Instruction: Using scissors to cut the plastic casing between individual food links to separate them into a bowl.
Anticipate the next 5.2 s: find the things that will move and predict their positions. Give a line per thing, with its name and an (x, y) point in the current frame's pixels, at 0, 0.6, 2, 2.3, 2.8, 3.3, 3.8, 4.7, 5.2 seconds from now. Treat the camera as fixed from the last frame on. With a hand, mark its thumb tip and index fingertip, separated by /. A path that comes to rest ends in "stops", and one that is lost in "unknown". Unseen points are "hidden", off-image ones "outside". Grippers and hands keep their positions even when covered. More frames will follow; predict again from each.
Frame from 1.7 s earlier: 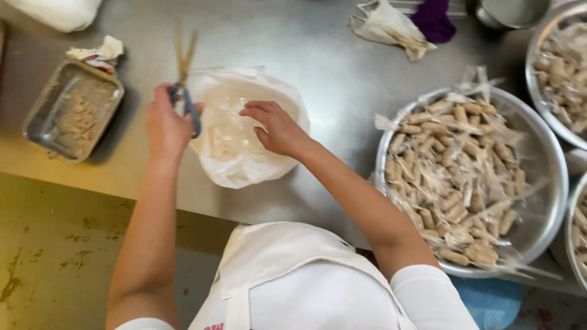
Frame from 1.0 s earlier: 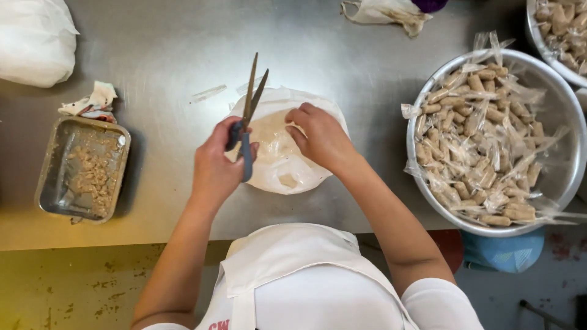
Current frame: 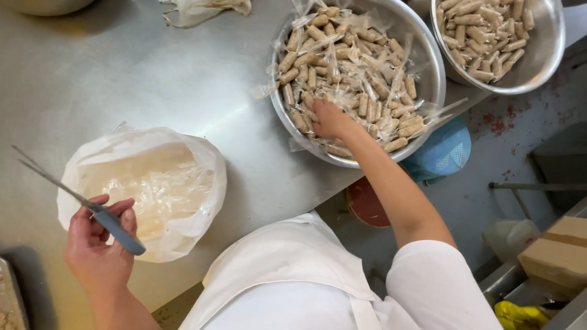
blue-handled scissors: (90, 205) (150, 191) (198, 184) (207, 184) (208, 187) (191, 198) (139, 229) (175, 243) (168, 249)
bunch of plastic-cased sausage links: hidden hidden (381, 101) (369, 91) (371, 96) (317, 94) (290, 78) (183, 170) (175, 184)
left hand: (128, 210)/(108, 199) (181, 200)/(162, 187) (212, 202)/(197, 185) (217, 202)/(203, 183) (218, 204)/(205, 186) (204, 214)/(188, 197) (178, 236)/(155, 229) (193, 264)/(184, 266) (185, 272)/(180, 275)
right hand: (318, 124)/(314, 110) (359, 98)/(375, 94) (375, 105)/(377, 106) (362, 100)/(370, 85) (363, 112)/(365, 100) (332, 99)/(312, 87) (297, 92)/(290, 71) (197, 184)/(174, 168) (190, 198)/(156, 181)

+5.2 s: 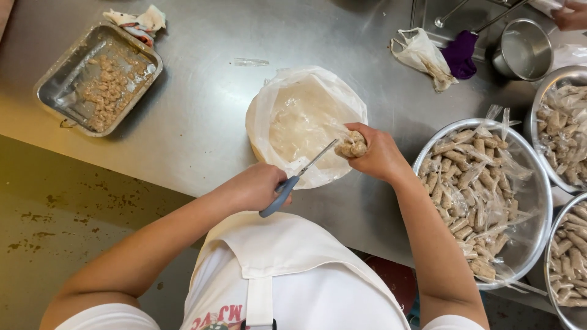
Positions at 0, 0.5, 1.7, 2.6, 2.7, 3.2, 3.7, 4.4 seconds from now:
blue-handled scissors: (297, 176) (296, 182) (321, 188) (314, 190) (315, 187) (310, 180) (306, 179) (297, 167)
bunch of plastic-cased sausage links: (352, 145) (339, 147) (377, 121) (370, 129) (365, 132) (362, 138) (352, 140) (416, 173)
left hand: (294, 201)/(281, 199) (289, 209)/(280, 203) (324, 212)/(320, 220) (317, 212)/(315, 222) (319, 207)/(318, 218) (315, 198)/(314, 208) (309, 204)/(308, 211) (301, 186)/(300, 194)
right hand: (352, 163)/(341, 130) (339, 170)/(330, 135) (378, 112)/(378, 102) (369, 123)/(370, 109) (366, 125)/(367, 112) (371, 128)/(368, 120) (357, 130)/(355, 121) (431, 173)/(422, 163)

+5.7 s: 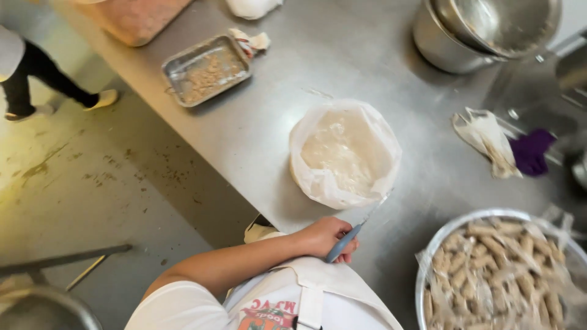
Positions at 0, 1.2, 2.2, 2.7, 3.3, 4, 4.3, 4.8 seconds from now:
blue-handled scissors: (358, 228) (387, 240) (391, 243) (384, 238) (341, 201) (317, 183) (308, 180) (305, 184)
bunch of plastic-cased sausage links: hidden hidden (523, 300) (491, 256) (497, 259) (384, 182) (369, 183) (359, 182)
left hand: (356, 247)/(354, 248) (384, 259)/(381, 255) (391, 263)/(386, 255) (383, 258)/(376, 255) (330, 221)/(333, 214) (302, 202)/(293, 194) (295, 198)/(284, 195) (291, 201)/(284, 199)
right hand: (542, 317)/(540, 314) (454, 284)/(470, 278) (493, 292)/(514, 289) (473, 255)/(504, 261) (477, 254)/(496, 268) (358, 195)/(384, 163) (352, 196)/(372, 169) (344, 195)/(360, 169)

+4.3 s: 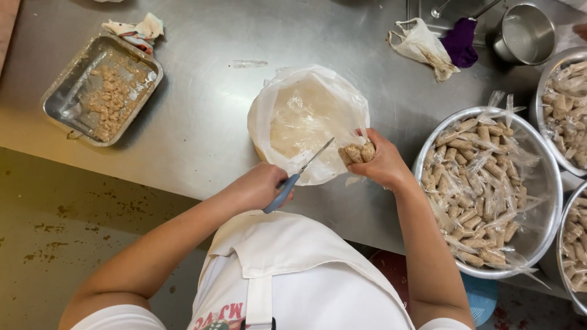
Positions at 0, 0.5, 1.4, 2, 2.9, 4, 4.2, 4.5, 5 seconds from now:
blue-handled scissors: (298, 174) (298, 180) (291, 184) (296, 184) (286, 170) (330, 189) (329, 183) (323, 179) (319, 150)
bunch of plastic-cased sausage links: (358, 152) (349, 156) (349, 147) (340, 146) (339, 157) (396, 114) (389, 116) (383, 117) (371, 122)
left hand: (294, 198)/(281, 199) (293, 204)/(285, 204) (280, 213)/(276, 210) (289, 206)/(285, 204) (285, 191)/(283, 194) (330, 217)/(327, 222) (333, 207)/(330, 214) (328, 204)/(324, 210) (316, 178)/(316, 159)
right hand: (348, 172)/(354, 136) (341, 175)/(344, 142) (344, 167)/(346, 136) (345, 160)/(342, 126) (346, 171)/(336, 131) (405, 106)/(398, 97) (397, 107)/(390, 100) (386, 109)/(384, 101) (376, 114)/(368, 104)

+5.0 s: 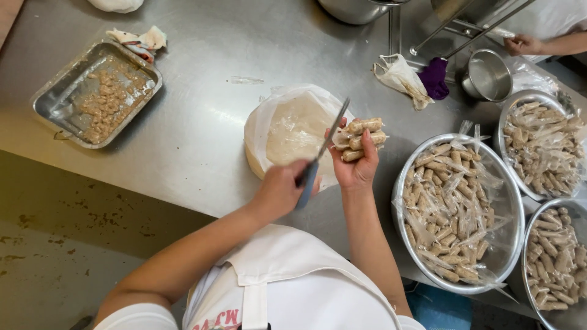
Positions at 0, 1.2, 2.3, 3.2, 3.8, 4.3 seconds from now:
blue-handled scissors: (316, 159) (291, 107) (306, 181) (300, 187) (296, 172) (341, 187)
bunch of plastic-cased sausage links: (361, 138) (355, 137) (350, 144) (347, 147) (542, 228) hidden
left hand: (312, 185)/(313, 168) (305, 130)/(292, 107) (306, 205)/(301, 202) (304, 207)/(304, 209) (298, 187)/(298, 194) (345, 202)/(342, 205)
right hand: (367, 131)/(359, 122) (366, 132)/(357, 121) (345, 136)/(350, 132) (342, 138)/(347, 141) (573, 237)/(555, 223) (437, 223)/(441, 211)

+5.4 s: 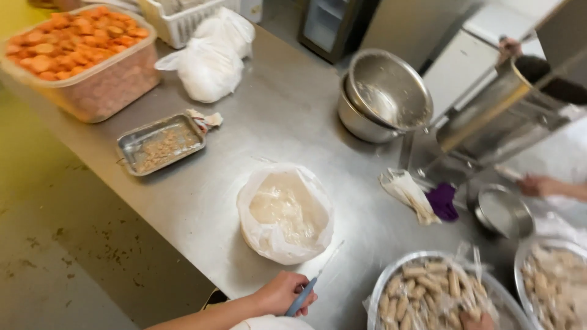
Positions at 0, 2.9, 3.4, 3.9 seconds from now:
blue-handled scissors: (315, 280) hidden hidden (331, 274)
bunch of plastic-cased sausage links: hidden (476, 310) (460, 307) (438, 294)
right hand: (479, 313)/(479, 316) (468, 318)/(478, 314) (451, 317)/(463, 313) (417, 289)/(429, 284)

